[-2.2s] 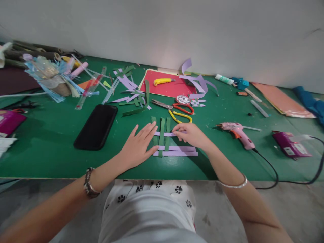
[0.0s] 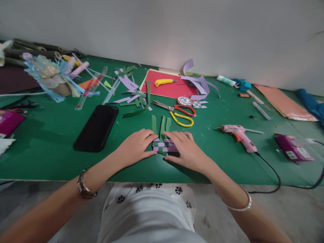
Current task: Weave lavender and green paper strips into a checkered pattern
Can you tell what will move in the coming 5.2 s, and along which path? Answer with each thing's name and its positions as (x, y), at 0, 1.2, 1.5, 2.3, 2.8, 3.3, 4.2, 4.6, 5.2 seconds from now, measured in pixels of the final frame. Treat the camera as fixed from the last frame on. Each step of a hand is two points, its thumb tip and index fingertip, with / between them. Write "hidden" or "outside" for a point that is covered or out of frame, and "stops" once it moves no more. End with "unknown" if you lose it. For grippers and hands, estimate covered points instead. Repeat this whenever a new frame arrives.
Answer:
left hand: (156, 151)/(157, 139) (164, 156)/(165, 138) (170, 156)/(169, 136) (161, 151)/(163, 133) (158, 152)/(158, 135) (156, 147)/(158, 136) (156, 149)/(154, 146) (156, 150)/(154, 147) (155, 152)/(152, 152)
right hand: (165, 156)/(162, 136) (171, 152)/(167, 149) (169, 156)/(166, 140) (168, 163)/(167, 142) (161, 153)/(159, 139) (159, 150)/(158, 141) (159, 153)/(158, 146) (158, 153)/(158, 148) (163, 141)/(158, 139)

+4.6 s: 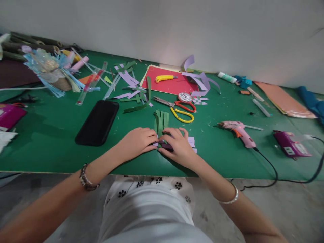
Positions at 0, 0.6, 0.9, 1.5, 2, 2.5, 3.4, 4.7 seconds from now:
left hand: (157, 145)/(155, 143) (156, 147)/(153, 147) (154, 154)/(155, 149) (153, 158)/(156, 150) (153, 157)/(156, 148) (152, 158)/(156, 148) (151, 156)/(157, 147) (158, 146)/(159, 136)
right hand: (159, 148)/(159, 143) (164, 136)/(159, 134) (159, 136)/(152, 130) (159, 138)/(154, 129) (162, 133)/(154, 127) (161, 132)/(155, 125) (156, 120)/(154, 119) (157, 117)/(162, 117)

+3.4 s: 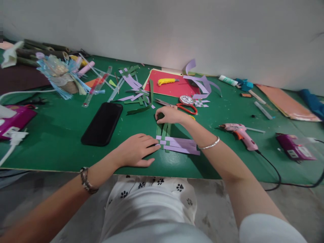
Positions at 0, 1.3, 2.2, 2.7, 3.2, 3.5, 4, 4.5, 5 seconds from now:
left hand: (153, 157)/(159, 148) (160, 147)/(161, 138) (160, 145)/(162, 137) (161, 151)/(166, 136) (167, 154)/(169, 136) (166, 154)/(169, 136) unknown
right hand: (158, 122)/(157, 120) (159, 118)/(165, 118) (158, 116)/(160, 115) (179, 145)/(179, 143) (167, 151)/(169, 140) (168, 147)/(168, 139) (171, 148)/(170, 140) (173, 151)/(175, 149) (178, 150)/(175, 151)

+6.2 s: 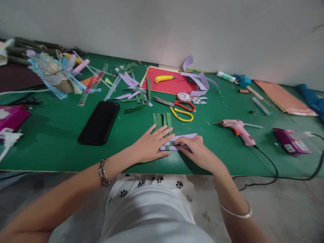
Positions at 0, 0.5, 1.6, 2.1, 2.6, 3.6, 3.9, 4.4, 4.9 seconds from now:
left hand: (169, 153)/(173, 136) (168, 154)/(168, 134) (166, 177)/(174, 150) unknown
right hand: (179, 147)/(175, 148) (181, 142)/(180, 142) (181, 139)/(183, 145) (179, 139)/(180, 144) (184, 136)/(185, 142) (188, 135)/(182, 139) (187, 139)/(189, 141) (179, 141)/(182, 145) (179, 140)/(189, 147)

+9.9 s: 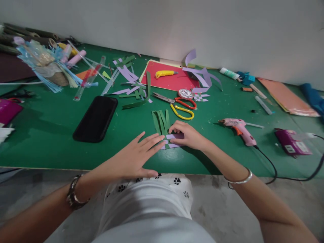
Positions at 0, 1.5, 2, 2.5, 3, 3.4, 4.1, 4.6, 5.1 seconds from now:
left hand: (160, 178)/(165, 144) (156, 178)/(163, 148) (156, 179)/(163, 147) (154, 182)/(164, 150) (154, 184)/(163, 150) (153, 183)/(163, 150) stops
right hand: (169, 141)/(169, 135) (170, 141)/(169, 136) (171, 139)/(170, 136) (173, 140)/(174, 140) (167, 149)/(168, 145) (165, 148)/(168, 144) (171, 147)/(171, 144) (170, 147)/(171, 143) (174, 144)/(172, 142)

